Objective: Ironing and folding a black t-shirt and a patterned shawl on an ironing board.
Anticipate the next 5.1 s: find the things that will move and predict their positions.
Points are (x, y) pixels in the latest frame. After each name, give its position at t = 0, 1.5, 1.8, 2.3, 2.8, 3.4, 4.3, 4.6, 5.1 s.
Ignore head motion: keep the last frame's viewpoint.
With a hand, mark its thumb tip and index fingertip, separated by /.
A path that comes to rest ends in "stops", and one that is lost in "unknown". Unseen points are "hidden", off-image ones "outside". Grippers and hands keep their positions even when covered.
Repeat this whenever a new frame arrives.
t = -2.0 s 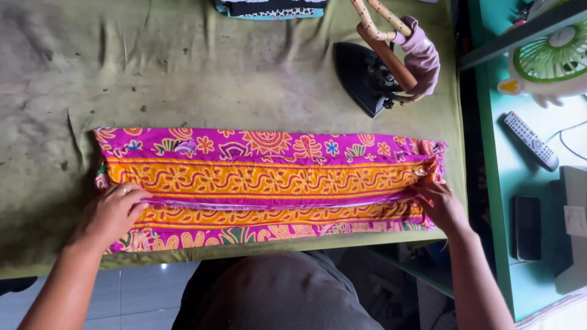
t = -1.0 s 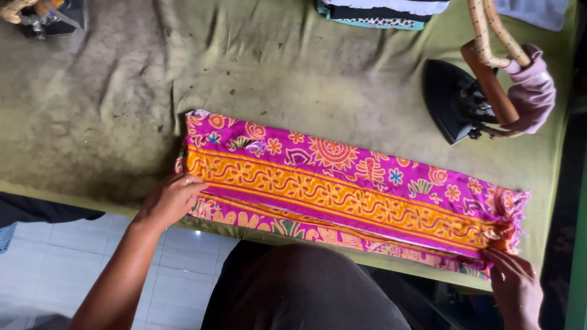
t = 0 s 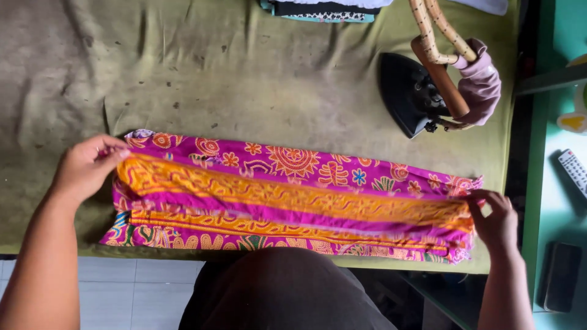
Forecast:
pink and orange patterned shawl: (293, 197) (296, 178) (302, 177) (306, 179) (290, 176) (288, 175) (314, 170) (307, 171) (288, 168)
left hand: (126, 152)/(126, 150) (169, 156)/(167, 156) (186, 143)/(183, 110) (165, 183)/(164, 160) (150, 201)/(151, 200) (135, 228)/(139, 221) (130, 178)/(104, 161) (146, 222)/(115, 204) (150, 210)/(112, 196)
right hand: (468, 201)/(466, 196) (468, 167)/(467, 167) (458, 174)/(465, 157) (444, 212)/(438, 200) (431, 211)/(431, 197) (431, 236)/(435, 224) (437, 206)/(458, 182) (450, 235)/(477, 222) (447, 237)/(469, 227)

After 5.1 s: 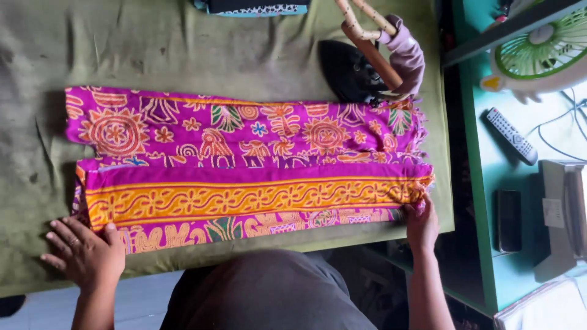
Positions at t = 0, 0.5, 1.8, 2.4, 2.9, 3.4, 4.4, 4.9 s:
pink and orange patterned shawl: (252, 167) (272, 174) (255, 194) (255, 173) (255, 159) (254, 185) (275, 197) (264, 186)
left hand: (109, 230)/(63, 223) (107, 121)/(104, 92) (107, 222)/(101, 196) (62, 132)/(67, 135) unknown
right hand: (410, 206)/(427, 193) (423, 123)/(418, 116) (436, 185)/(436, 179) (476, 92)/(474, 74) (509, 76)/(517, 71) (460, 208)/(459, 201) (470, 242)/(460, 231) (418, 178)/(426, 155)

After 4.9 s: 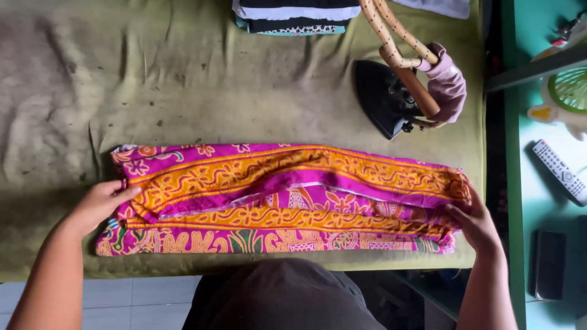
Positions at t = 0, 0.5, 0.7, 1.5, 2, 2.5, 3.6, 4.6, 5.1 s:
pink and orange patterned shawl: (286, 197) (283, 200) (282, 201) (295, 201) (300, 202) (299, 198) (301, 192) (285, 208) (277, 200)
black iron with wooden handle and pink wrap: (393, 96) (393, 96) (393, 96) (393, 96) (393, 96) (393, 96) (389, 87) (224, 187) (129, 176)
left hand: (142, 192)/(144, 190) (104, 173)/(108, 174) (117, 192)/(111, 183) (167, 217)/(179, 206) (137, 199)/(139, 173) (121, 166)/(118, 159) (145, 208)/(113, 193) (129, 208)/(125, 208) (36, 200)/(35, 188)
right hand: (448, 208)/(459, 183) (472, 214)/(479, 183) (454, 231)/(456, 201) (435, 216)/(430, 206) (449, 207)/(440, 193) (449, 200)/(451, 194) (404, 98)/(401, 75) (228, 196)/(212, 166) (116, 185)/(100, 150)

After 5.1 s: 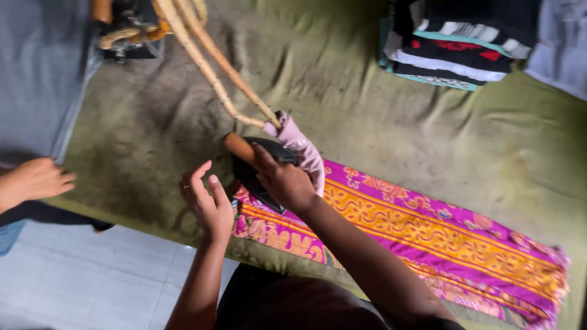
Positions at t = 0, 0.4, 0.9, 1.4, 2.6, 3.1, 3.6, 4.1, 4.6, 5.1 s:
pink and orange patterned shawl: (396, 234) (396, 234) (396, 234) (411, 237) (324, 213) (315, 207) (304, 207) (357, 181) (385, 151) (368, 196)
black iron with wooden handle and pink wrap: (266, 172) (399, 234) (514, 187) (494, 162) stops
left hand: (211, 175)/(212, 165) (270, 182)/(258, 158) (300, 178)/(289, 155) (431, 251)/(446, 228) (290, 179)/(298, 170) (247, 179)/(235, 154) (342, 171)/(347, 155) (364, 116)/(374, 88) (327, 194)/(323, 191) (382, 266)/(391, 251)
right hand: (262, 178)/(258, 145) (424, 238)/(419, 212) (536, 185)/(543, 183) (500, 212)/(500, 191) (372, 244)/(375, 213) (342, 228)/(361, 202) (384, 250)/(384, 253) (447, 220)/(458, 211) (510, 195)/(507, 185) (498, 212)/(482, 199)

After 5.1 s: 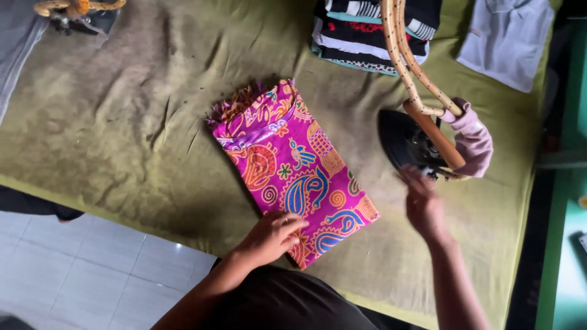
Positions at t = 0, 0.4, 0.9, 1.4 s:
pink and orange patterned shawl: (293, 174) (297, 173) (291, 177) (267, 165)
black iron with wooden handle and pink wrap: (415, 144) (407, 148) (270, 149) (247, 122)
left hand: (297, 240)/(305, 225) (216, 163)/(211, 152) (211, 127)/(208, 123) (146, 160)/(153, 156)
right hand: (410, 188)/(393, 173) (407, 143)/(412, 120) (265, 147)/(274, 120) (240, 113)/(246, 85)

